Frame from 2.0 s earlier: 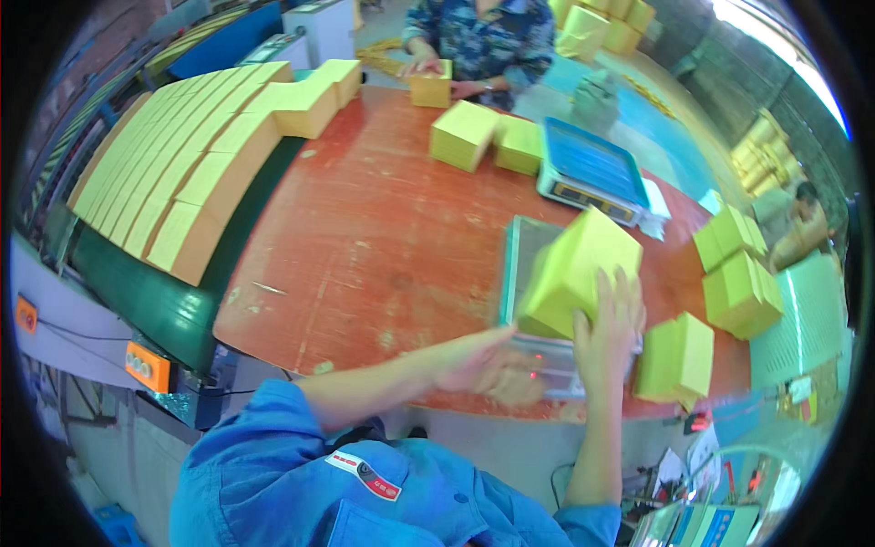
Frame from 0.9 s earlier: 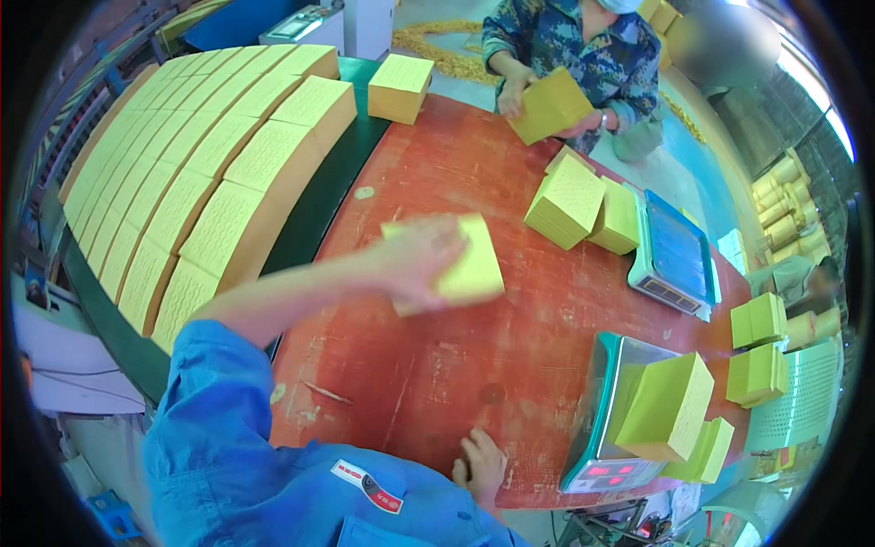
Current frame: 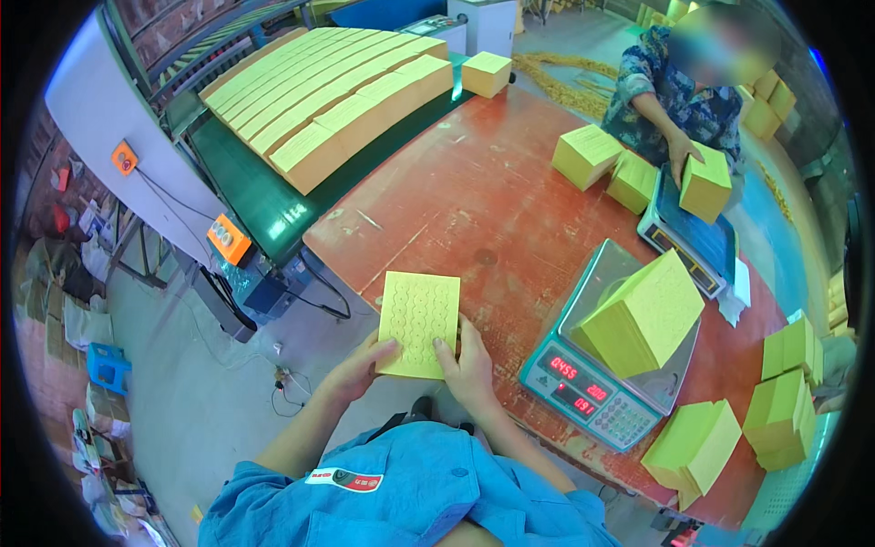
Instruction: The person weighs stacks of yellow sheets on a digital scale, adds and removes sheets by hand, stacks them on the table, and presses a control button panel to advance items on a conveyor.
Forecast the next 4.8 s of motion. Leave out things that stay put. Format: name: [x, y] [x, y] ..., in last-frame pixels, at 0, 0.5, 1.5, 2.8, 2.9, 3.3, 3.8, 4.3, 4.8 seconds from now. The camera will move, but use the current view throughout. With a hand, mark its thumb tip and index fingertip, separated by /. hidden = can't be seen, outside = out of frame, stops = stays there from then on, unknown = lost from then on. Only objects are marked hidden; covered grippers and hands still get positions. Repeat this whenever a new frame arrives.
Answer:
stack of yellow sheets: [643, 317] [643, 317] [643, 317] [648, 329] [647, 332] [646, 334] [651, 334] [636, 324] [636, 324]
stack of yellow sheets: [418, 325] [420, 342] [699, 292] [696, 272] [698, 274] [697, 280] [699, 276] [691, 278] [691, 278]
left hand: [395, 344]/[406, 328] [372, 346]/[398, 341] [694, 242]/[676, 238] [658, 251]/[650, 237] [656, 243]/[649, 232] [661, 249]/[655, 234] [655, 261]/[650, 244] [431, 304]/[429, 274] [401, 307]/[404, 281]
right hand: [439, 343]/[460, 314] [482, 390]/[498, 371] [694, 321]/[680, 311] [704, 310]/[694, 297] [714, 314]/[703, 301] [708, 314]/[693, 294] [700, 318]/[690, 299] [600, 441]/[588, 436] [562, 426]/[551, 424]

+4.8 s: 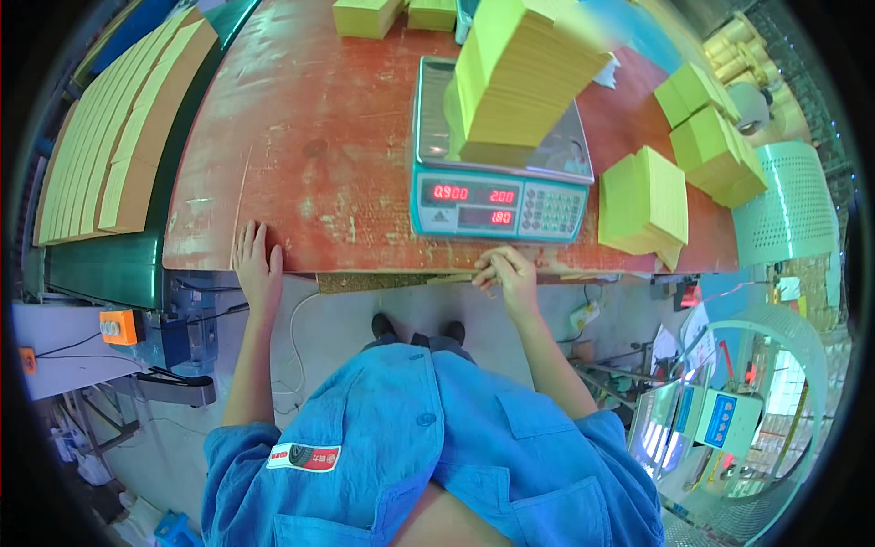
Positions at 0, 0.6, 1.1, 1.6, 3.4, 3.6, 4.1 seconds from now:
stack of yellow sheets: [499, 120] [499, 120] [481, 118] [462, 151] [663, 152] [676, 159] [685, 143]
stack of yellow sheets: [530, 48] [530, 48] [510, 34] [454, 59] [679, 118] [694, 131] [695, 118]
left hand: [276, 250]/[262, 225] [373, 239]/[369, 216] outside outside/[447, 22] [682, 106]/[674, 113] [700, 119]/[682, 122] [473, 131]/[446, 117]
right hand: [497, 255]/[486, 259] [515, 320]/[505, 322] [555, 64]/[537, 60] [526, 154]/[536, 127] [675, 182]/[679, 173] [695, 228]/[693, 215] [608, 276]/[587, 273]

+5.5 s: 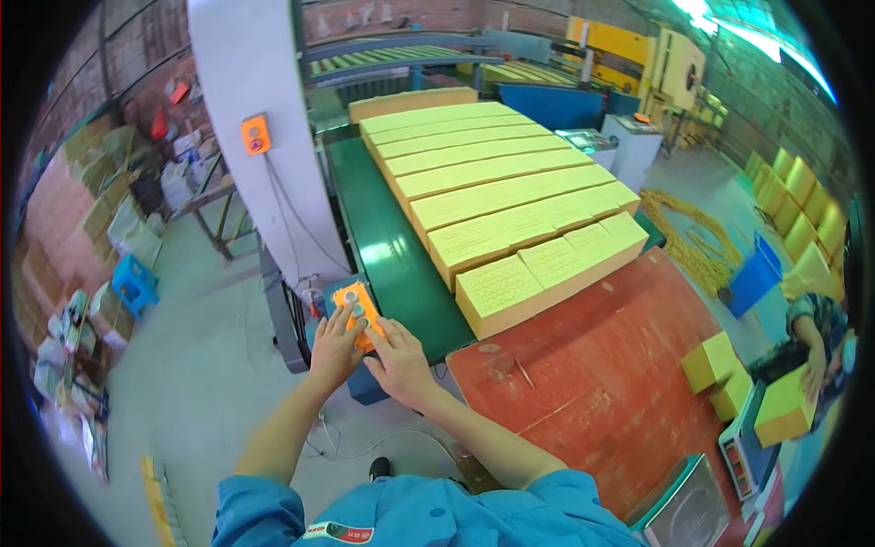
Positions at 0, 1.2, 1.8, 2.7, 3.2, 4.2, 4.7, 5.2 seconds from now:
stack of yellow sheets: [499, 294] [499, 294] [499, 294] [528, 459] [704, 519] [706, 545] stops
stack of yellow sheets: [554, 265] [554, 265] [554, 265] [554, 265] [554, 265] [613, 341] [586, 453] [521, 469]
left hand: [360, 349]/[365, 325] [347, 325]/[357, 304] [346, 332]/[358, 305] [503, 482]/[545, 454] [666, 464]/[686, 475] [609, 353]/[612, 312] [519, 448]/[554, 410] [477, 433]/[499, 453]
right hand: [371, 359]/[372, 331] [349, 322]/[360, 300] [404, 377]/[417, 354] [481, 483]/[488, 457] outside/[701, 538] outside/[710, 525] [584, 461]/[603, 444] [515, 477]/[551, 470]

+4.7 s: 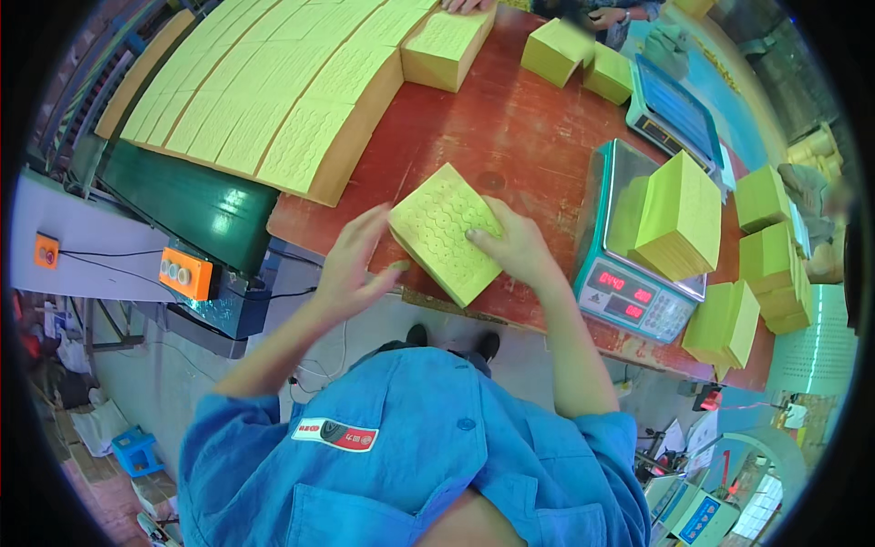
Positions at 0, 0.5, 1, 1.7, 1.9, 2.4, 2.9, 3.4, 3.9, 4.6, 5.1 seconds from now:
stack of yellow sheets: [448, 234] [404, 282] [449, 282] [715, 187] [714, 192] [709, 185] [717, 201] stops
left hand: [394, 271]/[390, 211] [348, 287]/[392, 284] [378, 286]/[418, 268] [726, 157]/[693, 147] [724, 161]/[690, 150] [692, 136]/[669, 140] [624, 149]/[615, 143] [422, 281]/[432, 280] [424, 268]/[435, 267] [720, 362]/[727, 359] [721, 347]/[729, 339]
right hand: [472, 236]/[482, 205] [419, 299]/[452, 265] [515, 318]/[534, 277] [732, 207]/[709, 205] [726, 212]/[705, 209] [718, 218]/[705, 205] [720, 222]/[705, 204] [625, 395]/[620, 386] [609, 398]/[605, 388] [638, 377]/[633, 368] [679, 392]/[677, 383]

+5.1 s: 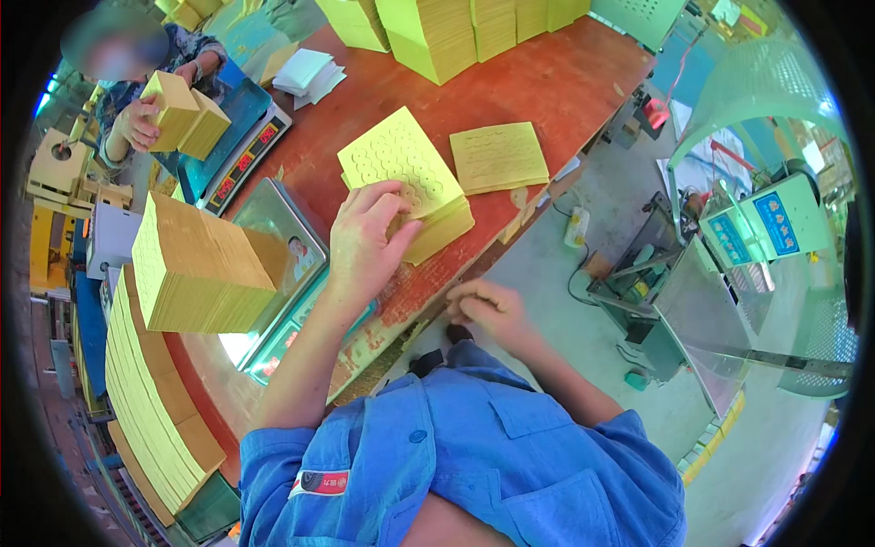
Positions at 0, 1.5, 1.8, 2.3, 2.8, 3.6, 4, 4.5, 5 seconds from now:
thin bunch of yellow sheets: [399, 164] [233, 422] [250, 428] [207, 420] [124, 249] [159, 235] [158, 240] [165, 194] [393, 178]
left hand: [411, 228]/[402, 211] [239, 435]/[229, 426] [258, 435]/[245, 427] [221, 432]/[214, 417] [114, 288]/[122, 285] [143, 262]/[146, 261] [147, 270]/[148, 278] [113, 245]/[121, 243] [359, 200]/[357, 203]
right hand: [463, 306]/[452, 300] [272, 405]/[264, 401] [269, 409]/[259, 405] [237, 412]/[234, 408] [121, 228]/[142, 214] [159, 206]/[166, 209] [159, 214]/[169, 214] [155, 157]/[169, 142] [419, 161]/[424, 163]

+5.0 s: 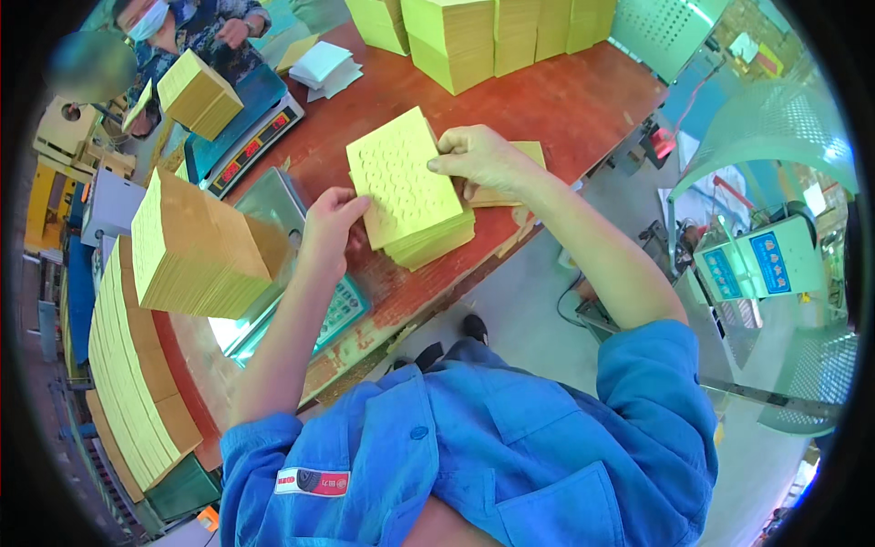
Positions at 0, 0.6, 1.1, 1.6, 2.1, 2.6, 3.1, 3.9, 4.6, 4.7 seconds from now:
uneven stack of yellow sheets: [420, 219] [396, 228] [418, 261] [424, 232] [446, 172] [454, 155] [414, 187] [409, 195] stops
left hand: [367, 196]/[364, 198] [367, 210]/[378, 214] [352, 265]/[378, 262] [380, 264]/[360, 245] [425, 192]/[400, 187] [395, 170]/[400, 168] [378, 201]/[371, 194] [363, 208]/[360, 203] stops
right hand: [431, 164]/[435, 167] [441, 225]/[439, 203] [473, 254]/[465, 253] [478, 215]/[474, 188] [491, 140]/[471, 140] [527, 93]/[511, 97] [466, 156]/[452, 154] [484, 176]/[479, 158] [499, 195]/[486, 182] [499, 186]/[486, 173]

